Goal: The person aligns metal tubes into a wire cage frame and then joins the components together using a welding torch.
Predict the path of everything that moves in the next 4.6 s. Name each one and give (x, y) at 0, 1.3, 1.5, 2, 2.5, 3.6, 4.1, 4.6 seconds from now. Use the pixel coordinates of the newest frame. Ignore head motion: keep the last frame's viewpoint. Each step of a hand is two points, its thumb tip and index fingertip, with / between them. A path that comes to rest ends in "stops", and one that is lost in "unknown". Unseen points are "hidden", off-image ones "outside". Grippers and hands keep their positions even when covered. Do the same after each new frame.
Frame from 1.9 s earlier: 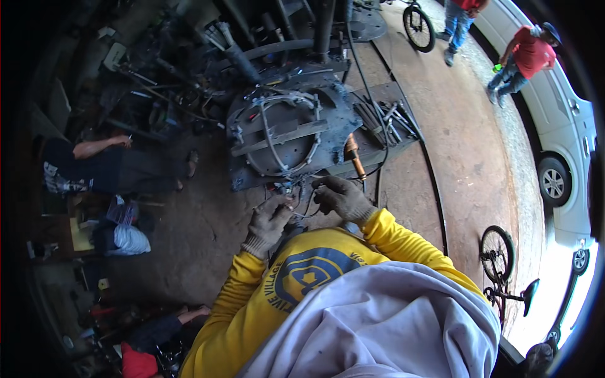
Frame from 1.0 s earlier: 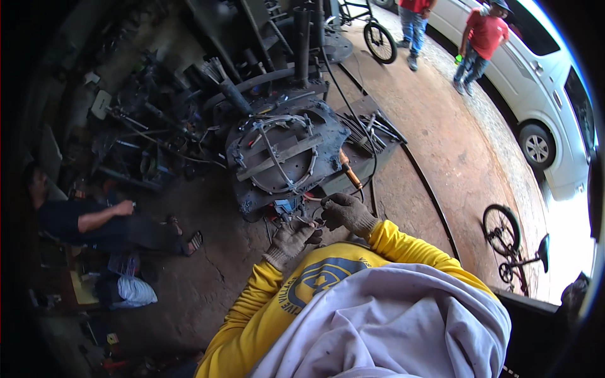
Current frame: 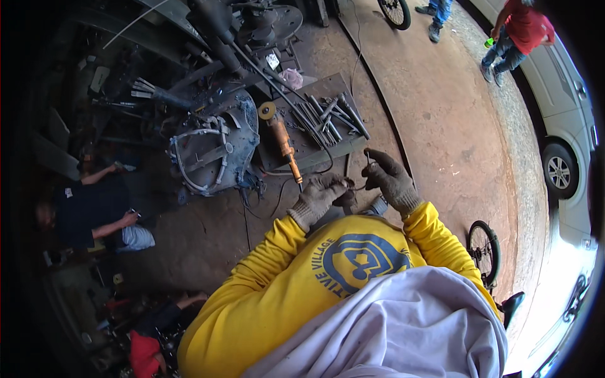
short bent metal rod: (365, 183) (318, 74) (311, 59) (293, 48) (295, 53) (331, 127) (330, 167) (275, 267)
left hand: (343, 187)/(348, 184) (324, 85)/(324, 84) (320, 71)/(321, 73) (311, 56)/(308, 60) (318, 64)/(309, 66) (408, 256)/(405, 258) (408, 239)/(405, 242) (340, 317)/(345, 320)
right hand: (370, 167)/(365, 153) (323, 70)/(310, 72) (313, 49)/(302, 56) (295, 45)/(285, 49) (295, 49)/(285, 53) (337, 122)/(324, 126) (322, 162)/(315, 169) (265, 268)/(261, 269)

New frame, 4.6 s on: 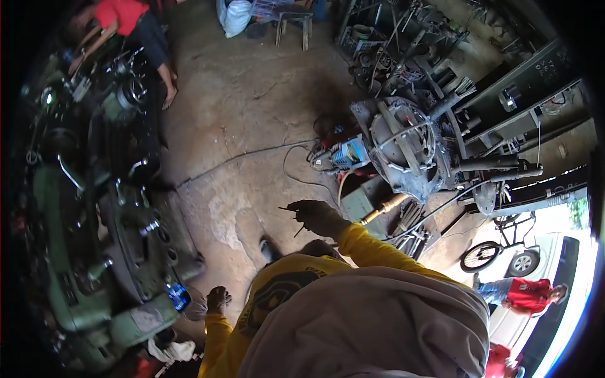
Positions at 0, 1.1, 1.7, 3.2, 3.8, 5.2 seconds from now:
short bent metal rod: (301, 227) (294, 64) (319, 39) outside hidden (404, 65)
left hand: (223, 286)/(223, 293) (209, 134)/(209, 136) (249, 44)/(246, 45) (313, 26)/(311, 28) (335, 22)/(335, 24) (414, 75)/(414, 78)
right hand: (298, 216)/(290, 209) (298, 58)/(298, 58) (324, 36)/(327, 37) outside (390, 3)/(394, 1) (396, 61)/(402, 62)

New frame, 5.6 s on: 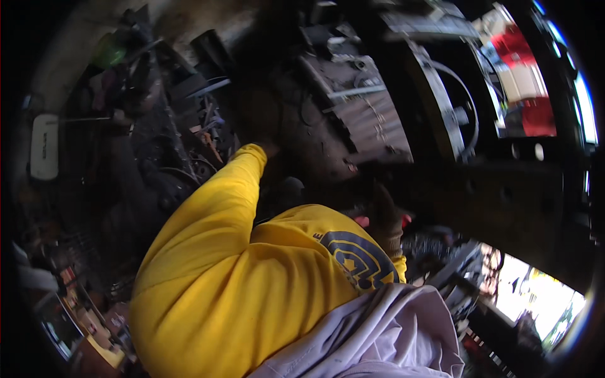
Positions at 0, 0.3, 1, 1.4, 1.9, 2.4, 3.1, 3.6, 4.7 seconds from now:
short bent metal rod: (350, 196) (317, 90) (198, 26) (199, 23) (163, 18) (161, 23) hidden hidden (174, 18)
left hand: (282, 142)/(278, 137) (289, 110)/(288, 113) (200, 40)/(195, 34) (178, 37)/(175, 30) (185, 16)/(181, 20) (146, 44)/(142, 41) (129, 67)/(130, 64) (132, 65)/(132, 62) (176, 28)/(174, 31)
right hand: (370, 206)/(379, 186) (328, 89)/(322, 81) (196, 13)/(191, 14) (193, 9)/(191, 14) (171, 13)/(165, 17) (148, 28)/(145, 34) (141, 39)/(141, 45) (143, 22)/(137, 28) (176, 23)/(172, 26)

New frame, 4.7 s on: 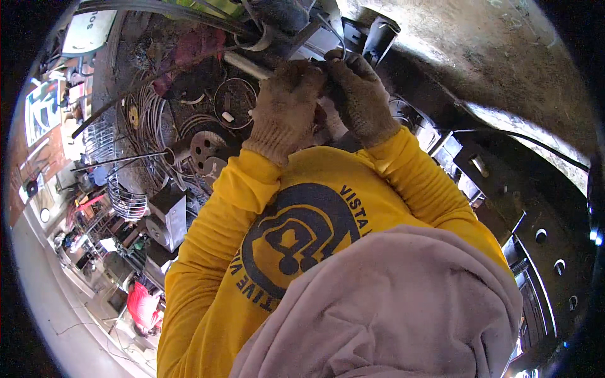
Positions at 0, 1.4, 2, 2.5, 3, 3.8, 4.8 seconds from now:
short bent metal rod: (340, 45) (352, 16) (318, 19) (320, 26) (312, 26) (310, 27) (305, 9)
left hand: (319, 89)/(316, 77) (333, 69)/(327, 42) (338, 52)/(328, 31) (328, 81)/(320, 58) (287, 41)/(270, 22) (291, 50)/(280, 23) (291, 49)/(280, 31)
right hand: (332, 62)/(325, 57) (342, 39)/(332, 34) (321, 19)/(317, 16) (318, 9)/(316, 10) (309, 9)/(310, 7) (308, 7)/(313, 9) (312, 13)/(307, 1)

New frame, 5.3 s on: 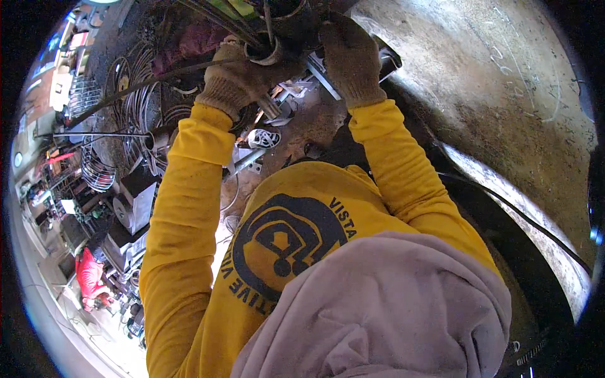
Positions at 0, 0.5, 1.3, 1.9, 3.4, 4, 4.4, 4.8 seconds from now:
left hand: (299, 71)/(291, 45) (293, 70)/(276, 42) (283, 77)/(280, 43) (298, 75)/(293, 51) (295, 77)/(286, 43) (289, 86)/(288, 56) (273, 93)/(289, 76) (293, 78)/(286, 44)
right hand: (325, 26)/(326, 15) (322, 17)/(327, 0) (332, 2)/outside outside outside outside outside outside

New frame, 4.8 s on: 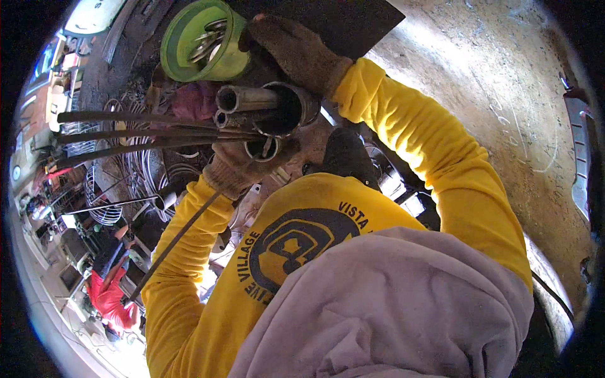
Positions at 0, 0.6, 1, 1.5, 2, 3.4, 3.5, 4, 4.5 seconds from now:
short bent metal rod: hidden hidden hidden hidden hidden (358, 149) (357, 147) (346, 117) (320, 97)
left hand: (293, 148)/(285, 116) (273, 119)/(289, 107) (260, 115)/(284, 112) (296, 139)/(290, 100) (292, 147)/(290, 113) (318, 190)/(325, 170) (319, 185)/(326, 166) (324, 169)/(330, 150) (338, 150)/(333, 130)
right hand: (253, 47)/(244, 34) (250, 36)/(245, 56) (243, 54)/(241, 71) (301, 36)/(304, 26) (319, 97)/(319, 86) (360, 167)/(352, 152) (357, 164)/(348, 153) (340, 127)/(335, 120) (326, 95)/(321, 90)

